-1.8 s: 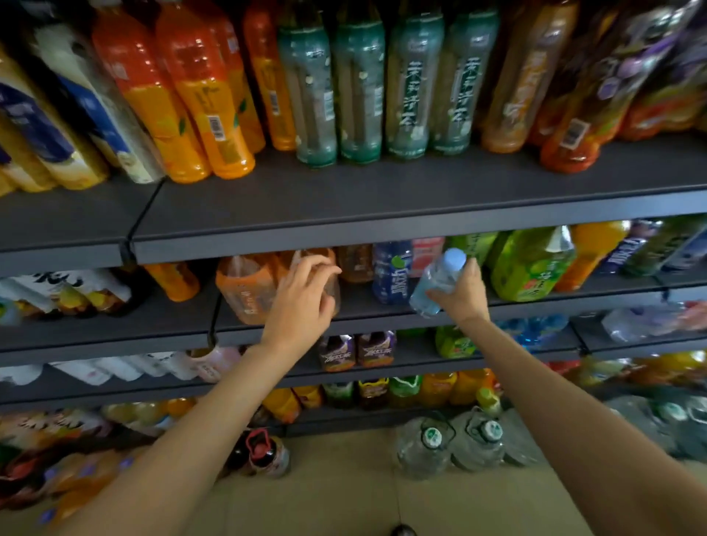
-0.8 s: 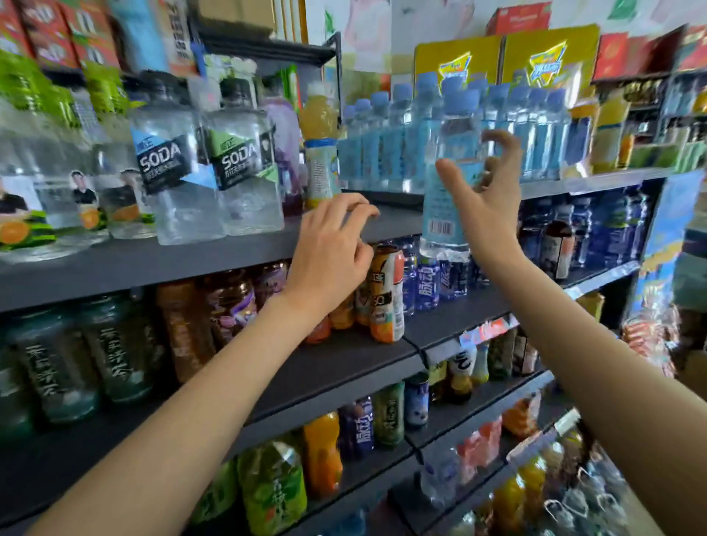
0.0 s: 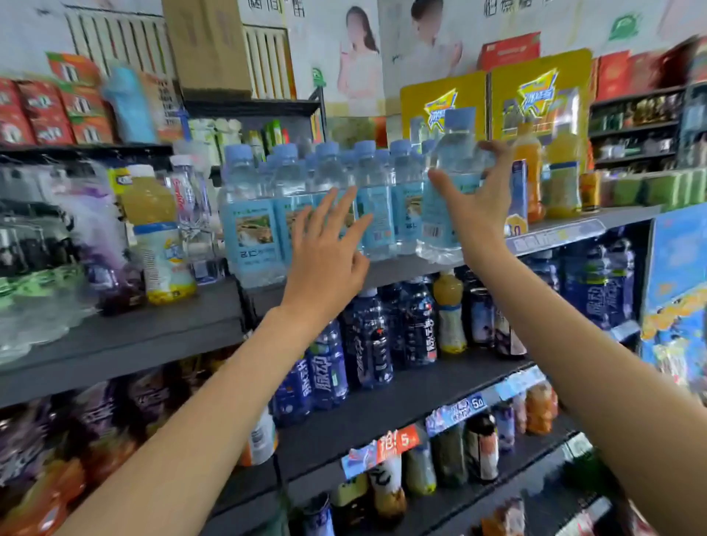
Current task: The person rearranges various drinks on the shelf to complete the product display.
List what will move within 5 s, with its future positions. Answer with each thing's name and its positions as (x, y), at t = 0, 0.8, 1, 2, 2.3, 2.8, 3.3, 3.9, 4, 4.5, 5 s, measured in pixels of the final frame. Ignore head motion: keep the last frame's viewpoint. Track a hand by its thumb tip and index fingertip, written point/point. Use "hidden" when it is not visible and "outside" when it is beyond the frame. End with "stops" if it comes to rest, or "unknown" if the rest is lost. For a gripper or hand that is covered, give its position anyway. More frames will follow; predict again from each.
clear water bottle with light blue label: (451, 188) (482, 184) (482, 187) hidden hidden hidden hidden hidden hidden hidden hidden
blue and white almond drink can: (516, 195) (516, 195) (505, 188) (373, 104) outside hidden hidden hidden hidden hidden hidden
left hand: (357, 245)/(367, 213) (445, 236)/(440, 209) (455, 236)/(441, 211) (270, 314)/(264, 283) outside unknown
right hand: (430, 168)/(475, 145) (480, 166)/(489, 156) (510, 164)/(516, 141) (341, 133)/(383, 45) outside unknown

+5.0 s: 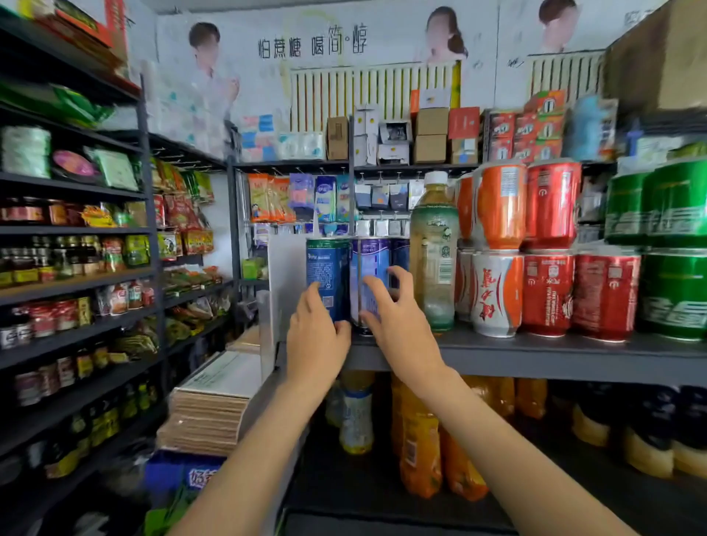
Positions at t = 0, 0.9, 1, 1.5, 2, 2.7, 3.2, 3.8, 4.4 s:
blue and white almond drink can: (370, 281) (373, 281) (373, 281) (371, 280) (364, 279) (364, 275) (414, 274) (411, 269) (488, 289)
green tea bottle with white cap: (434, 253) (434, 253) (434, 253) (434, 253) (434, 253) (432, 250) (478, 254) (477, 253) outside
left hand: (339, 317)/(315, 278) (346, 328)/(331, 288) (347, 329)/(338, 285) (343, 302)/(319, 257) (333, 305)/(313, 255) (363, 298)/(342, 261) (400, 304)/(413, 250) (422, 306)/(419, 284) (641, 307)/(635, 278)
right hand: (363, 314)/(363, 280) (377, 310)/(379, 279) (405, 300)/(411, 268) (368, 303)/(388, 264) (364, 305)/(382, 265) (399, 285)/(459, 239) (442, 290)/(511, 229) (444, 290)/(509, 231) outside

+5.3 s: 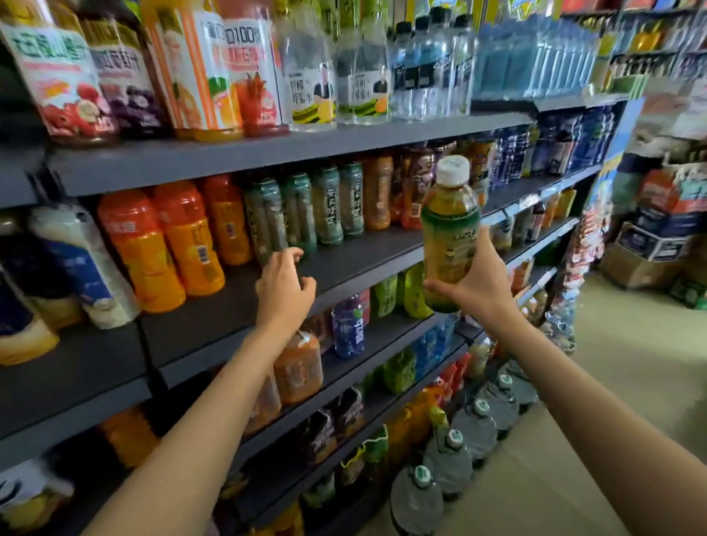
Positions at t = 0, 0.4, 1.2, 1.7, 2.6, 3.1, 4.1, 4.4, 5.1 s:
green tea bottle with white cap: (450, 235) (375, 208) (362, 196) (364, 197) (370, 201) stops
blue Mizone bottle with lime label: (348, 324) (348, 324) (348, 324) (348, 324) (375, 322) (528, 251) (535, 154) (536, 150) (514, 146)
left hand: (304, 275)/(299, 252) (313, 282)/(313, 274) (331, 272)/(322, 267) (331, 273)/(323, 266) (338, 277)/(327, 264) (481, 230)/(476, 220) (512, 188)/(506, 177) (508, 182)/(501, 171) (503, 181)/(497, 168)
right hand: (421, 282)/(455, 224) (359, 240)/(378, 201) (353, 233)/(374, 221) (357, 237)/(373, 226) (369, 337)/(376, 314) (521, 271)/(521, 249) (526, 160)/(534, 156) (528, 161)/(535, 154) (502, 160)/(511, 152)

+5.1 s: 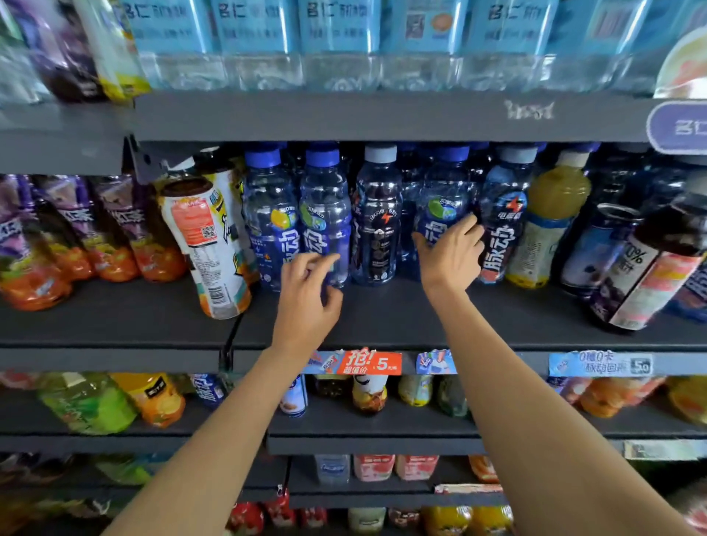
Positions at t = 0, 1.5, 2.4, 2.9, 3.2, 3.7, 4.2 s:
blue Mizone bottle with lime label: (444, 210) (403, 219) hidden hidden hidden hidden hidden
blue and white almond drink can: (293, 396) (293, 396) (276, 439) (90, 358) outside outside hidden
left hand: (328, 284)/(332, 251) (242, 395)/(243, 364) (183, 449)/(189, 414) (98, 402)/(108, 360) outside outside outside
right hand: (417, 233)/(466, 221) (347, 374)/(352, 362) (264, 448)/(286, 400) (94, 358)/(126, 274) outside outside unknown

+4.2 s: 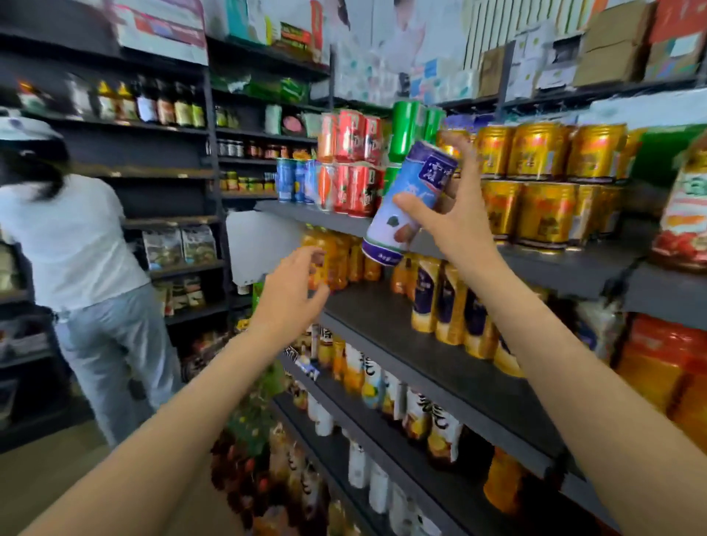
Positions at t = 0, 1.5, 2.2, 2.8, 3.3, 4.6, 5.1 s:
blue and white almond drink can: (409, 203) (287, 181) (277, 178) (269, 179) hidden hidden hidden
left hand: (325, 279)/(324, 251) (281, 201)/(283, 195) (284, 202)/(281, 192) (288, 213)/(289, 203) outside unknown
right hand: (396, 198)/(439, 143) (296, 198)/(312, 188) (293, 196)/(303, 193) (319, 213)/(326, 196) outside unknown

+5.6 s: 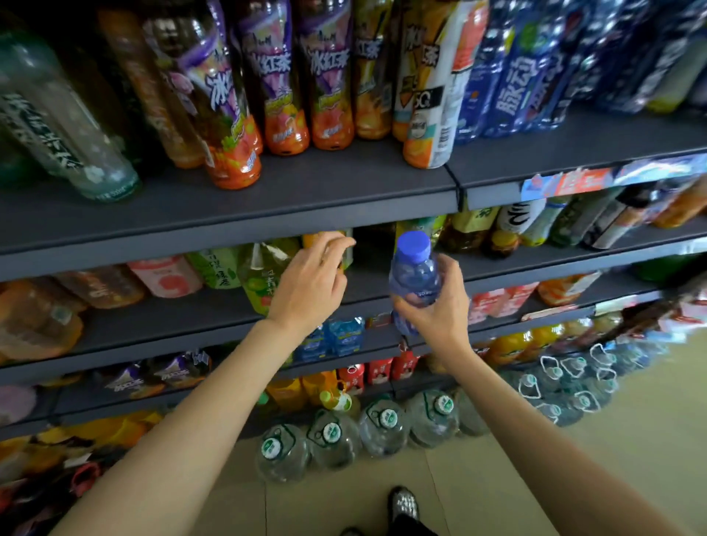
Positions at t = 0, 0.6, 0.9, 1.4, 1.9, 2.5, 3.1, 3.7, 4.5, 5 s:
blue Mizone bottle with peach label: (414, 282) (646, 70) (665, 61) (604, 51) (599, 48) (599, 48) (599, 48) hidden hidden hidden
dark blue Mizone bottle with gray cap: hidden (704, 12) (704, 12) (704, 12) outside outside outside hidden hidden hidden
yellow drink bottle with white cap: hidden outside outside outside outside (704, 31) (659, 67) outside outside outside
left hand: (338, 266)/(349, 244) (509, 163)/(516, 122) (553, 135)/(557, 97) (562, 133)/(549, 101) (574, 123)/(572, 86) (565, 137)/(567, 91) (531, 134)/(538, 89) outside unknown
right hand: (392, 294)/(426, 257) (623, 75)/(695, 23) (651, 60)/outside (584, 117)/(604, 105) (621, 96)/(647, 81) (664, 75)/outside (612, 117)/(647, 102) outside outside outside

